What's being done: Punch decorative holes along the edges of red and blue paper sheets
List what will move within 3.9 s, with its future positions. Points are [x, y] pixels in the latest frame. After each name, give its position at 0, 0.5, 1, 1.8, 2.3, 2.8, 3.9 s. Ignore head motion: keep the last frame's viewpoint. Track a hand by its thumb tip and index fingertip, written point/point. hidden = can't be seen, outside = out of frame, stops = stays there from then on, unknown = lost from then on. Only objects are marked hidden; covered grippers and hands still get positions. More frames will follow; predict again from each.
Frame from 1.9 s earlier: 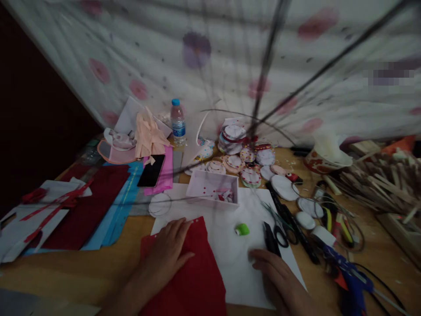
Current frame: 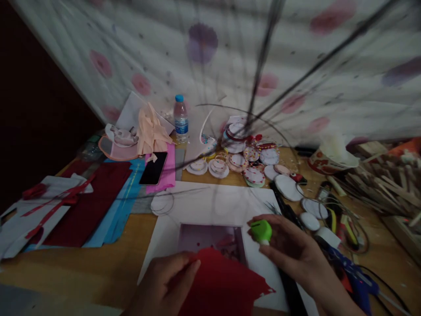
red paper sheet with punched edges: [220, 285] [219, 294] [218, 297] [222, 304] [221, 306] [220, 304] [216, 299]
small green craft hole punch: [261, 232] [229, 255] [222, 261] [220, 263] [219, 264] [219, 263] [213, 254]
left hand: [194, 261]/[198, 266] [206, 268]/[211, 290] [210, 270]/[217, 293] [208, 273]/[216, 294] [209, 274]/[216, 296] [208, 272]/[214, 295] [206, 269]/[210, 263]
right hand: [260, 239]/[259, 217] [231, 274]/[224, 243] [223, 288]/[215, 248] [222, 290]/[213, 257] [223, 295]/[213, 267] [219, 279]/[214, 267] [210, 272]/[208, 259]

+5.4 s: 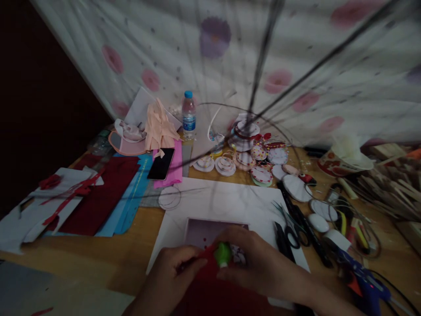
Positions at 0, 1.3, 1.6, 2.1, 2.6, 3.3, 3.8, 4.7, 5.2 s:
red paper sheet with punched edges: [220, 296] [220, 298] [215, 298] [215, 304] [217, 297] [210, 283] [203, 275] [240, 315] outside
small green craft hole punch: [222, 255] [222, 257] [221, 258] [218, 257] [216, 250] [233, 233] [257, 257] [258, 295] [229, 306]
left hand: [205, 258]/[212, 264] [207, 254]/[213, 264] [208, 253]/[212, 262] [222, 286]/[217, 236] [223, 272]/[218, 236] [193, 244]/[194, 244] [176, 229]/[176, 228] [224, 311]/[228, 314] unknown
right hand: [222, 271]/[216, 257] [221, 279]/[216, 260] [222, 277]/[218, 262] [226, 270]/[214, 260] [226, 264]/[214, 256] [230, 236]/[228, 239] [265, 269]/[245, 249] outside/[251, 292] outside/[216, 293]

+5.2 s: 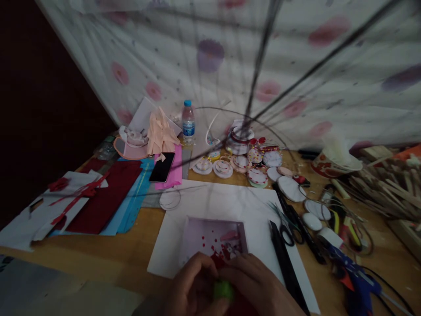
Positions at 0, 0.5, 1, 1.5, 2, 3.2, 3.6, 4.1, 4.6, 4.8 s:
red paper sheet with punched edges: [238, 305] [228, 291] [217, 291] [220, 280] [224, 278] [223, 273] [227, 279] [228, 284] [232, 274] [231, 273]
small green craft hole punch: [223, 291] [197, 253] [194, 244] [198, 243] [198, 246] [201, 244] [206, 245] [205, 246] [210, 238] [211, 236]
right hand: outside/[212, 280] [254, 280]/[240, 275] [235, 274]/[218, 272] [238, 253]/[227, 249] [239, 247]/[229, 243] [242, 245]/[226, 241] [243, 249]/[223, 247] [232, 240]/[228, 242] [237, 234]/[232, 238] [237, 234]/[232, 237]

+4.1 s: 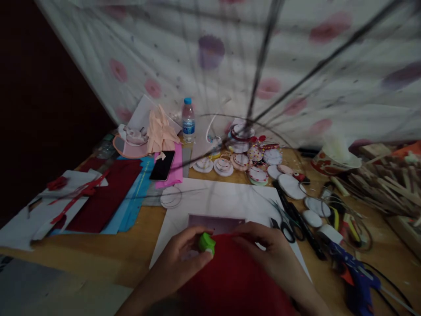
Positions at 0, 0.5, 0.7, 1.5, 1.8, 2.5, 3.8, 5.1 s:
red paper sheet with punched edges: [230, 281] [234, 271] [234, 270] [231, 275] [233, 273] [234, 284] [229, 272] [233, 276]
small green craft hole punch: [207, 244] [212, 236] [212, 235] [210, 243] [210, 244] [212, 245] [207, 234] [212, 246]
left hand: [210, 251]/[210, 233] [214, 240]/[216, 226] [217, 241]/[218, 224] [215, 253]/[215, 235] [215, 252]/[214, 236] [213, 254]/[225, 239] [212, 233]/[213, 229] [215, 260]/[218, 237]
right hand: [234, 238]/[230, 240] [238, 232]/[234, 236] [238, 231]/[234, 234] [232, 235]/[229, 240] [236, 239]/[231, 227] [219, 265]/[207, 248] [239, 238]/[233, 246] [237, 242]/[228, 251]

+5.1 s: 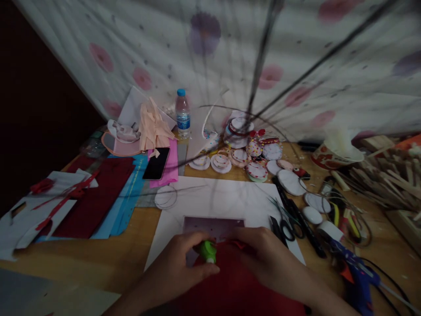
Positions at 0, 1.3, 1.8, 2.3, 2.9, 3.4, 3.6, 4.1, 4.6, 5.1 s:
red paper sheet with punched edges: [232, 285] [236, 298] [236, 286] [229, 287] [233, 286] [230, 287] [230, 286] [233, 288] [232, 297] [241, 284]
small green craft hole punch: [209, 251] [212, 254] [207, 244] [203, 236] [206, 242] [203, 254] [205, 255] [206, 254] [211, 252] [212, 253]
left hand: [212, 267]/[215, 240] [217, 265]/[224, 248] [203, 251]/[217, 233] [208, 237]/[210, 231] [211, 255]/[212, 233] [210, 276]/[213, 247] [213, 275]/[213, 251] [214, 268]/[212, 259] [210, 257]/[221, 249] [217, 269]/[220, 248]
right hand: [235, 247]/[226, 257] [225, 271]/[218, 244] [244, 247]/[238, 251] [240, 240]/[237, 248] [240, 242]/[238, 254] [240, 246]/[237, 260] [241, 248]/[235, 260] [236, 250]/[228, 251] [220, 259]/[206, 242] [243, 249]/[236, 251]

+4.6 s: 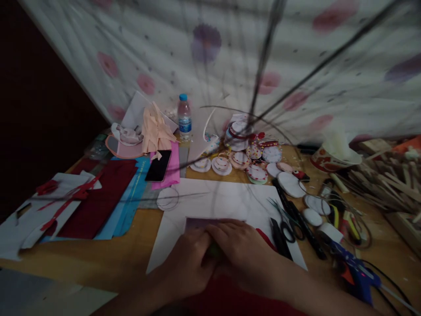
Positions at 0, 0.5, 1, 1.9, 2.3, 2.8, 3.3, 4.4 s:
red paper sheet with punched edges: [234, 296] [242, 284] [237, 279] [233, 279] [236, 282] [238, 285] [243, 287] [238, 298]
small green craft hole punch: [212, 252] [214, 253] [202, 229] [203, 236] [207, 248] [210, 251] [212, 257] [215, 257]
left hand: [212, 256]/[222, 249] [219, 268]/[222, 248] [204, 235]/[208, 223] [210, 248]/[211, 235] [212, 267]/[213, 240] [215, 269]/[216, 248] [219, 275]/[217, 261] [219, 261]/[228, 254]
right hand: [222, 259]/[207, 243] [244, 249]/[237, 251] [245, 241]/[242, 248] [242, 239]/[241, 249] [244, 240]/[241, 248] [244, 243]/[241, 254] [240, 241]/[235, 253] [229, 267]/[214, 247]

